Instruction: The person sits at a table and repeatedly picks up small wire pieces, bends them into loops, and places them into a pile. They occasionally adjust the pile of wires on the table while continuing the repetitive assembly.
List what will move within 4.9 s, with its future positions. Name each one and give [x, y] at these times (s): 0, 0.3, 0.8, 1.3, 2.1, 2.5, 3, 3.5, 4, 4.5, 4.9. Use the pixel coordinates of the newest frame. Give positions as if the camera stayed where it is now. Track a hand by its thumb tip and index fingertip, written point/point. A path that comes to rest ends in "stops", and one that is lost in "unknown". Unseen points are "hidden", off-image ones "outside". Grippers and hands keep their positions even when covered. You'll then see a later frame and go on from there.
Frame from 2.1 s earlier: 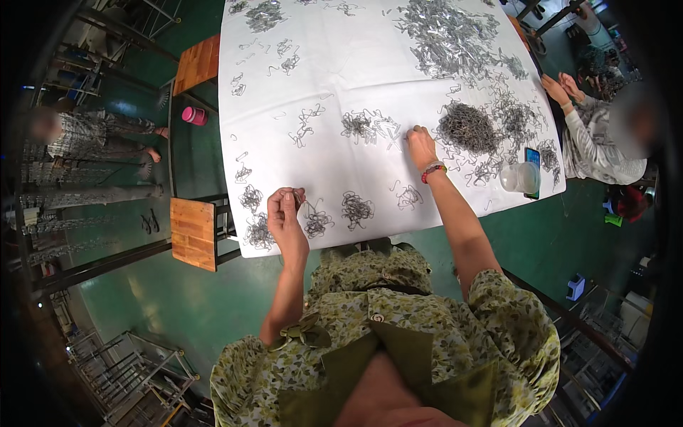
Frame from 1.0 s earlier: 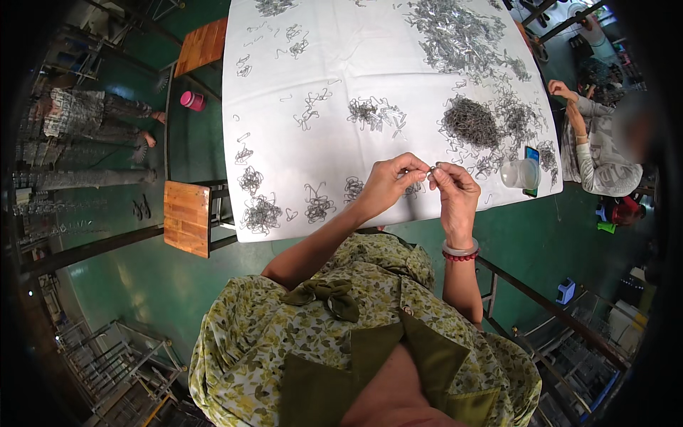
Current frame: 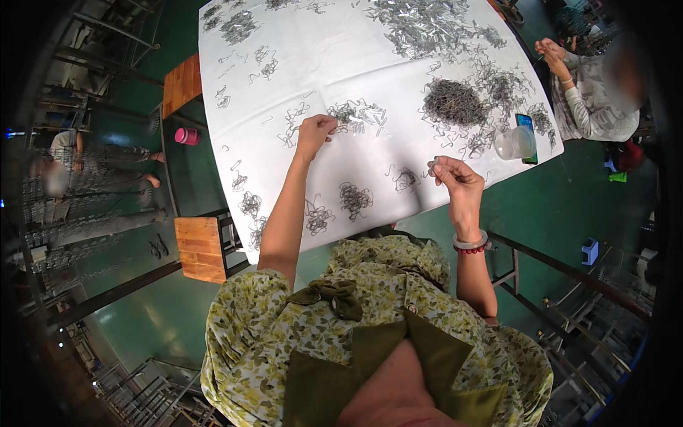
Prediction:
chain of wire hooks and metal tabs: [430, 170] [413, 162] [390, 167] [343, 171] [387, 149] [384, 155] [394, 149] [403, 151] [394, 149] [388, 154] [363, 175]
left hand: [335, 123]/[334, 123] [397, 150]/[399, 148] [386, 159]/[384, 157] [337, 167]/[336, 165] [381, 153]/[381, 149] [379, 163]/[380, 159] [296, 126]/[292, 129] [293, 128]/[294, 131] [309, 125]/[310, 127] [386, 148]/[382, 145] [356, 167]/[357, 165]
right hand: [435, 167]/[436, 158] [418, 161]/[419, 152] [394, 171]/[395, 157] [389, 130]/[386, 130] [393, 149]/[392, 142] [390, 149]/[390, 143] [402, 148]/[403, 140] [405, 150]/[405, 142] [396, 150]/[397, 138] [392, 155]/[393, 142] [370, 178]/[366, 168]

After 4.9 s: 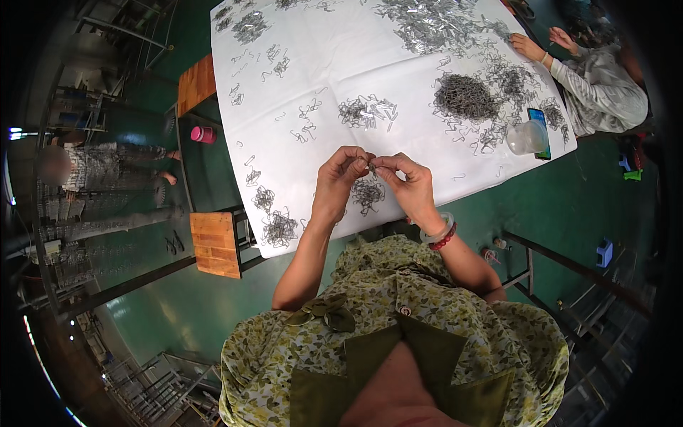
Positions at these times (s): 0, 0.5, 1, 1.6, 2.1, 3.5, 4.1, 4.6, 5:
chain of wire hooks and metal tabs: [371, 168] [339, 170] [364, 141] [381, 132] [396, 137] [363, 145] [312, 144] [365, 112] [394, 107]
left hand: [364, 160]/[365, 158] [333, 167]/[333, 163] [360, 145]/[362, 142] [374, 140]/[374, 131] [311, 138]/[313, 134] [342, 141]/[341, 135] [299, 137]/[297, 132] [359, 121]/[357, 113] [385, 114]/[386, 106]
right hand: [379, 171]/[375, 161] [396, 129]/[391, 130] [381, 138]/[381, 128] [387, 129]/[387, 123] [405, 127]/[406, 116] [411, 109]/[408, 93] [385, 119]/[381, 116] [392, 110]/[386, 103] [401, 108]/[396, 102]

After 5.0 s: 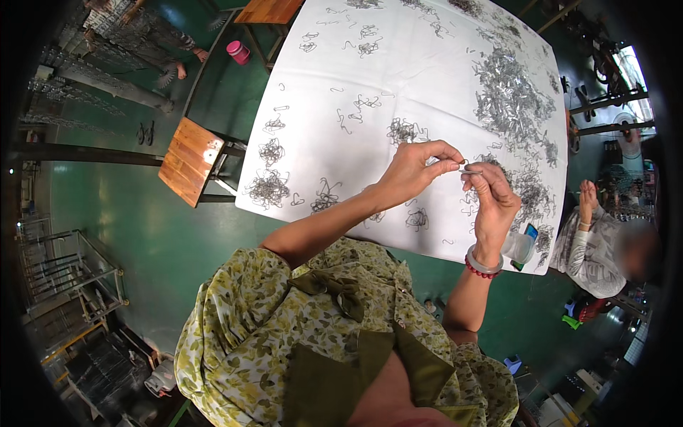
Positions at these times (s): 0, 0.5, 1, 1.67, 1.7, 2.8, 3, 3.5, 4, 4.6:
chain of wire hooks and metal tabs: [464, 169] [470, 162] [439, 157] [441, 150] [442, 150] [464, 155] [466, 156] [462, 145] [451, 152] [449, 149]
left hand: [453, 167]/[455, 161] [456, 169]/[459, 160] [434, 150]/[433, 147] [431, 157]/[430, 154] [431, 155]/[431, 154] [348, 108]/[348, 105] [360, 109]/[360, 110] [459, 130]/[459, 130] [451, 145]/[452, 140] [450, 126]/[450, 119]
right hand: [471, 175]/[471, 167] [476, 182]/[475, 177] [458, 163]/[454, 154] [455, 157]/[451, 152] [455, 154]/[453, 148] [483, 149]/[491, 135] [484, 151]/[492, 137] [466, 146]/[472, 135] [461, 147]/[463, 136] [478, 146]/[487, 134]

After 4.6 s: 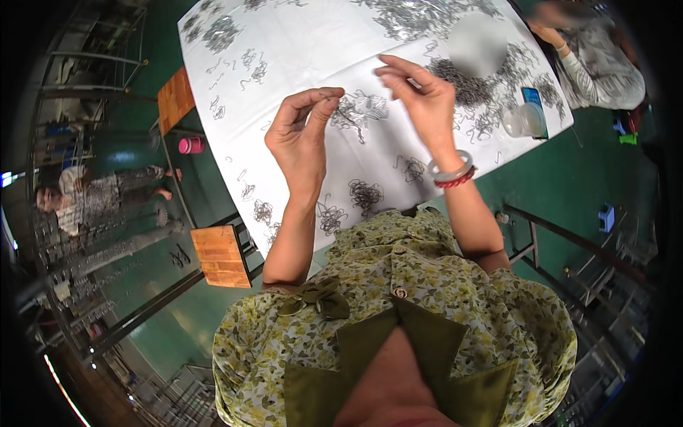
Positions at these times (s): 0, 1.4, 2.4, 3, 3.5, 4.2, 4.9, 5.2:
chain of wire hooks and metal tabs: [350, 121] [352, 115] [371, 103] [364, 75] [344, 94] [232, 118] [242, 87] [218, 102]
handful of flat silver metal tabs: hidden hidden hidden hidden hidden hidden [406, 27] [401, 49]
left hand: [330, 102]/[325, 95] [339, 103]/[333, 98] [305, 141]/[307, 137] [359, 86]/[353, 75] [338, 88]/[334, 84] [189, 132]/[183, 135] [166, 112]/[165, 110] [159, 134]/[157, 127]
right hand: [385, 81]/[383, 63] [362, 103]/[353, 91] [395, 73]/[394, 58] [372, 80]/[369, 64] [354, 97]/[344, 78] [432, 87]/[446, 71] [386, 16]/[401, 7] [385, 48]/[390, 37]

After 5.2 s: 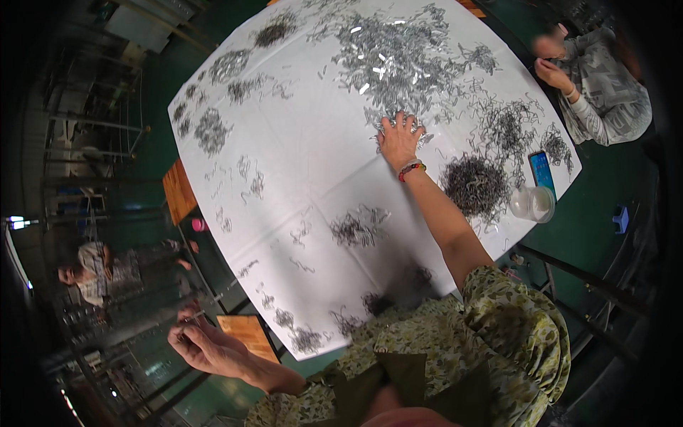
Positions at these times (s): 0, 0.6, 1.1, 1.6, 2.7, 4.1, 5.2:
chain of wire hooks and metal tabs: [226, 288] [267, 376] [248, 368] [218, 352] outside [465, 346] [462, 332]
handful of flat silver metal tabs: [399, 137] [392, 229] [385, 226] [389, 231] stops
left hand: [187, 332]/[182, 324] [214, 397]/[209, 390] [206, 407]/[195, 392] [194, 376]/[188, 362] outside [466, 254]/[463, 247] [457, 346]/[456, 341]
right hand: [383, 136]/[387, 123] [380, 224]/[375, 203] [383, 182]/[381, 166] [433, 216]/[432, 208] [477, 346]/[484, 334] [480, 342]/[482, 339] [464, 327]/[466, 315]

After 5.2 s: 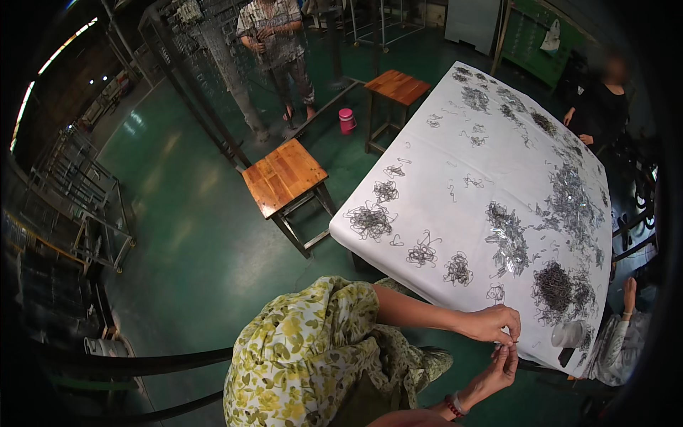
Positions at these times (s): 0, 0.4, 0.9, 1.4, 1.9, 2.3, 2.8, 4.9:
chain of wire hooks and metal tabs: [510, 344] [495, 340] [485, 329] [476, 319] [497, 328] [491, 326] [489, 327] hidden
left hand: [510, 345]/[510, 341] [493, 339]/[498, 335] [476, 341]/[480, 337] [484, 330]/[488, 326] [490, 329]/[493, 325] [497, 308]/[502, 305] [514, 247]/[514, 244] [474, 345]/[475, 341]
right hand: [508, 346]/[511, 342] [495, 343]/[509, 338] [515, 279]/[517, 275] [521, 286]/[521, 282] [502, 334]/[506, 331] [498, 335]/[501, 333] [491, 335]/[495, 333] [523, 245]/[522, 243]

